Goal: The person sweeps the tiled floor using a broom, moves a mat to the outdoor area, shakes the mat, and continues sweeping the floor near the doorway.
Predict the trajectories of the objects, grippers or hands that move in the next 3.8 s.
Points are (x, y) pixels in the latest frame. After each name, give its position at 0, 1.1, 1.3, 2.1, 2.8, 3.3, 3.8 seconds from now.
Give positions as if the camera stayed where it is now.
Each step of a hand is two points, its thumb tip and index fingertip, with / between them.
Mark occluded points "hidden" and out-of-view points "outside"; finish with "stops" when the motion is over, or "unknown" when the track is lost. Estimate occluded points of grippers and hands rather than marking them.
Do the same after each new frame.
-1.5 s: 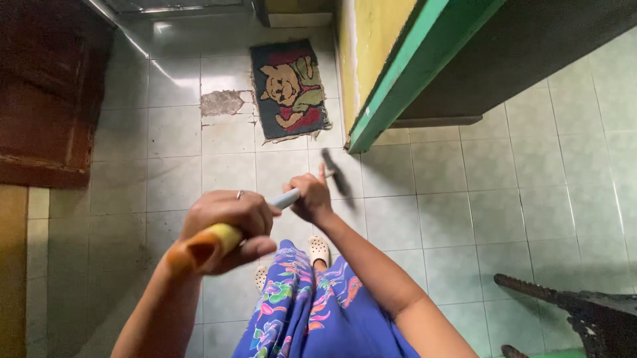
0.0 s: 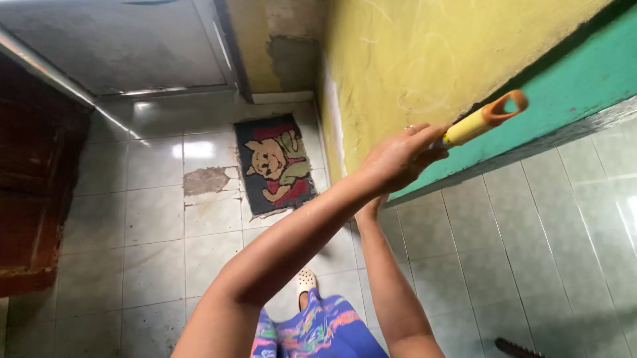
broom with white handle and dark bristles: (438, 141) (371, 252) (371, 252) (371, 252) (371, 252) hidden hidden
cartoon bear mat: (275, 164) (275, 164) (275, 164) (281, 168) (260, 158) (183, 126) (73, 70)
left hand: (441, 156)/(446, 136) (277, 177)/(278, 178) (270, 187)/(269, 187) (264, 206)/(257, 209) (243, 168)/(240, 162) (166, 124)/(162, 114) (37, 54)/(26, 45)
right hand: (371, 169)/(378, 164) (297, 184)/(301, 182) (297, 189)/(303, 187) (308, 200)/(328, 195) (283, 165)/(285, 155) (194, 112)/(184, 101) (57, 27)/(39, 20)

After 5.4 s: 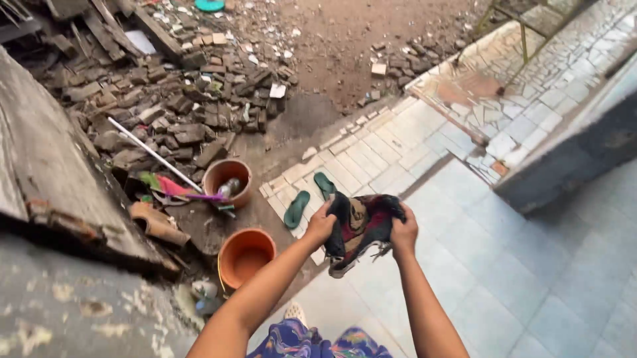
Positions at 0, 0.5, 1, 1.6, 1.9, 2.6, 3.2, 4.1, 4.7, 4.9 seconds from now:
cartoon bear mat: (360, 227) (347, 114) (35, 94) (248, 44) (73, 63) (257, 6) (100, 77) (44, 81) (208, 150) (279, 212)
left hand: (334, 213)/(333, 194) (294, 125)/(293, 122) (56, 166)/(64, 171) (186, 82)/(188, 84) (91, 141)/(97, 141) (142, 72)/(143, 75) (103, 76)/(102, 86) (95, 127)/(95, 137) (157, 146)/(121, 153) (244, 219)/(242, 234)
right hand: (395, 213)/(399, 200) (370, 74)/(374, 60) (62, 63)/(63, 41) (176, 69)/(178, 69) (70, 123)/(60, 126) (159, 51)/(160, 54) (128, 42)/(131, 44) (87, 101)/(84, 103) (152, 147)/(140, 158) (242, 217)/(234, 229)

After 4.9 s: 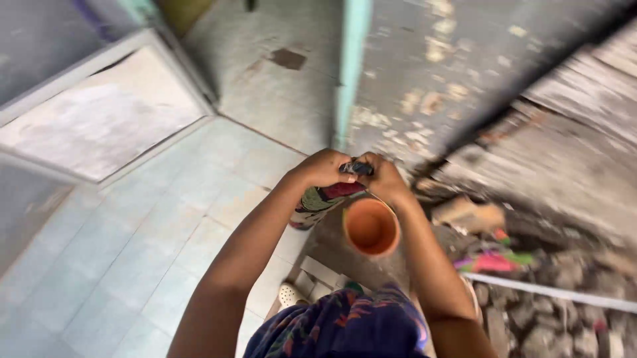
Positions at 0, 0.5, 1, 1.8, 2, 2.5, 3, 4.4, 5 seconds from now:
cartoon bear mat: (323, 197) (182, 162) (121, 95) (43, 20) (46, 17) (60, 26) hidden hidden hidden
left hand: (353, 178)/(347, 168) (192, 130)/(194, 120) (57, 74)/(51, 69) outside (20, 27)/outside outside outside outside outside
right hand: (354, 178)/(355, 165) (211, 142)/(207, 125) (187, 106)/(189, 102) outside outside outside outside outside outside

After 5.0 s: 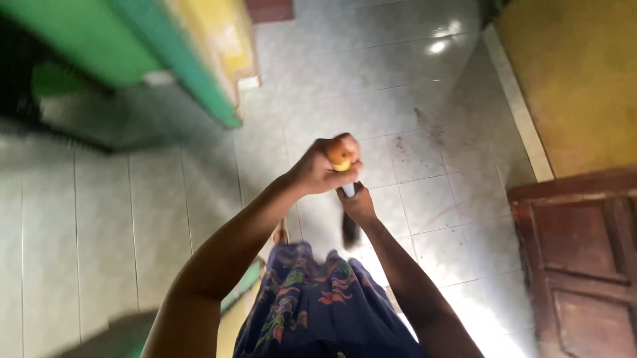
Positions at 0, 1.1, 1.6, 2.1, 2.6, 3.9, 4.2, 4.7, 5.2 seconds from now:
broom with white handle and dark bristles: (348, 191) (359, 83) (381, 51) outside outside (421, 56) (439, 92) outside (529, 50)
left hand: (359, 167)/(349, 159) outside outside outside outside outside outside outside outside
right hand: (335, 187)/(342, 180) (353, 90)/(356, 92) (381, 40)/(383, 42) (386, 8)/(387, 13) outside (420, 61)/(417, 69) (430, 103)/(430, 108) outside (513, 59)/(515, 65)

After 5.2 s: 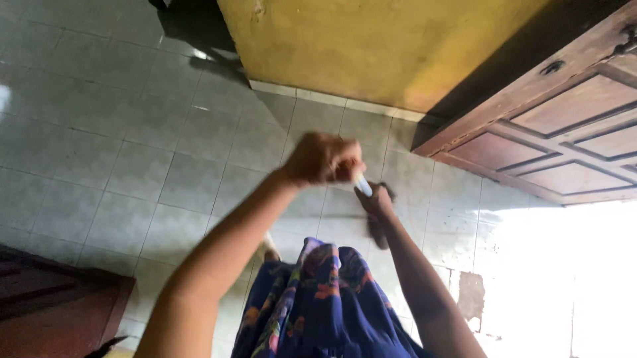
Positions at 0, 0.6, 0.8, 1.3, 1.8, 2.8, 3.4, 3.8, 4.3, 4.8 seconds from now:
broom with white handle and dark bristles: (365, 189) (235, 80) (248, 59) (328, 84) (358, 68) (424, 112) (408, 123) (343, 95) (393, 152) (379, 148)
left hand: (365, 166)/(350, 163) (248, 51)/(235, 40) (248, 46)/(237, 39) (329, 83)/(324, 73) (379, 53)/(363, 33) (428, 124)/(423, 107) (393, 109)/(381, 95) (350, 68)/(333, 55) (346, 157)/(345, 143) (416, 125)/(400, 118)
right hand: (354, 187)/(358, 182) (215, 78)/(221, 78) (245, 68)/(248, 70) (327, 112)/(325, 118) (352, 69)/(351, 73) (403, 116)/(404, 124) (386, 126)/(388, 131) (319, 101)/(335, 95) (380, 154)/(385, 160) (372, 138)/(386, 134)

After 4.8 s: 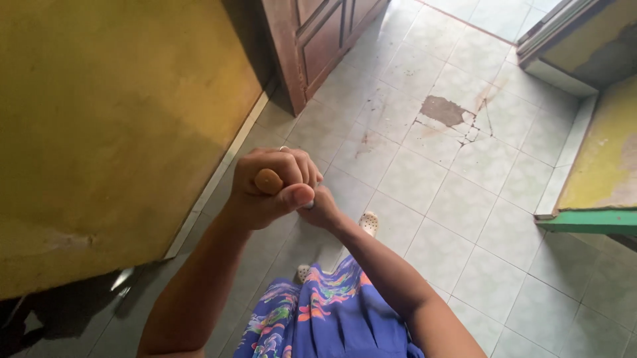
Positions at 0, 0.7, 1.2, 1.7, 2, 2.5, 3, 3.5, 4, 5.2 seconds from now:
broom with white handle and dark bristles: (304, 202) (395, 78) (326, 77) outside (283, 10) outside outside outside outside outside
brown paneled wooden door: (323, 40) (323, 40) (323, 40) (323, 40) (323, 40) (323, 40) outside outside outside outside
left hand: (310, 195)/(289, 195) (414, 86)/(392, 88) (360, 51)/(337, 49) outside outside outside outside outside outside outside
right hand: (283, 188)/(283, 172) (367, 95)/(377, 95) (319, 85)/(317, 78) (305, 37)/(312, 39) (286, 45)/(290, 45) (226, 21)/(229, 11) outside outside outside outside

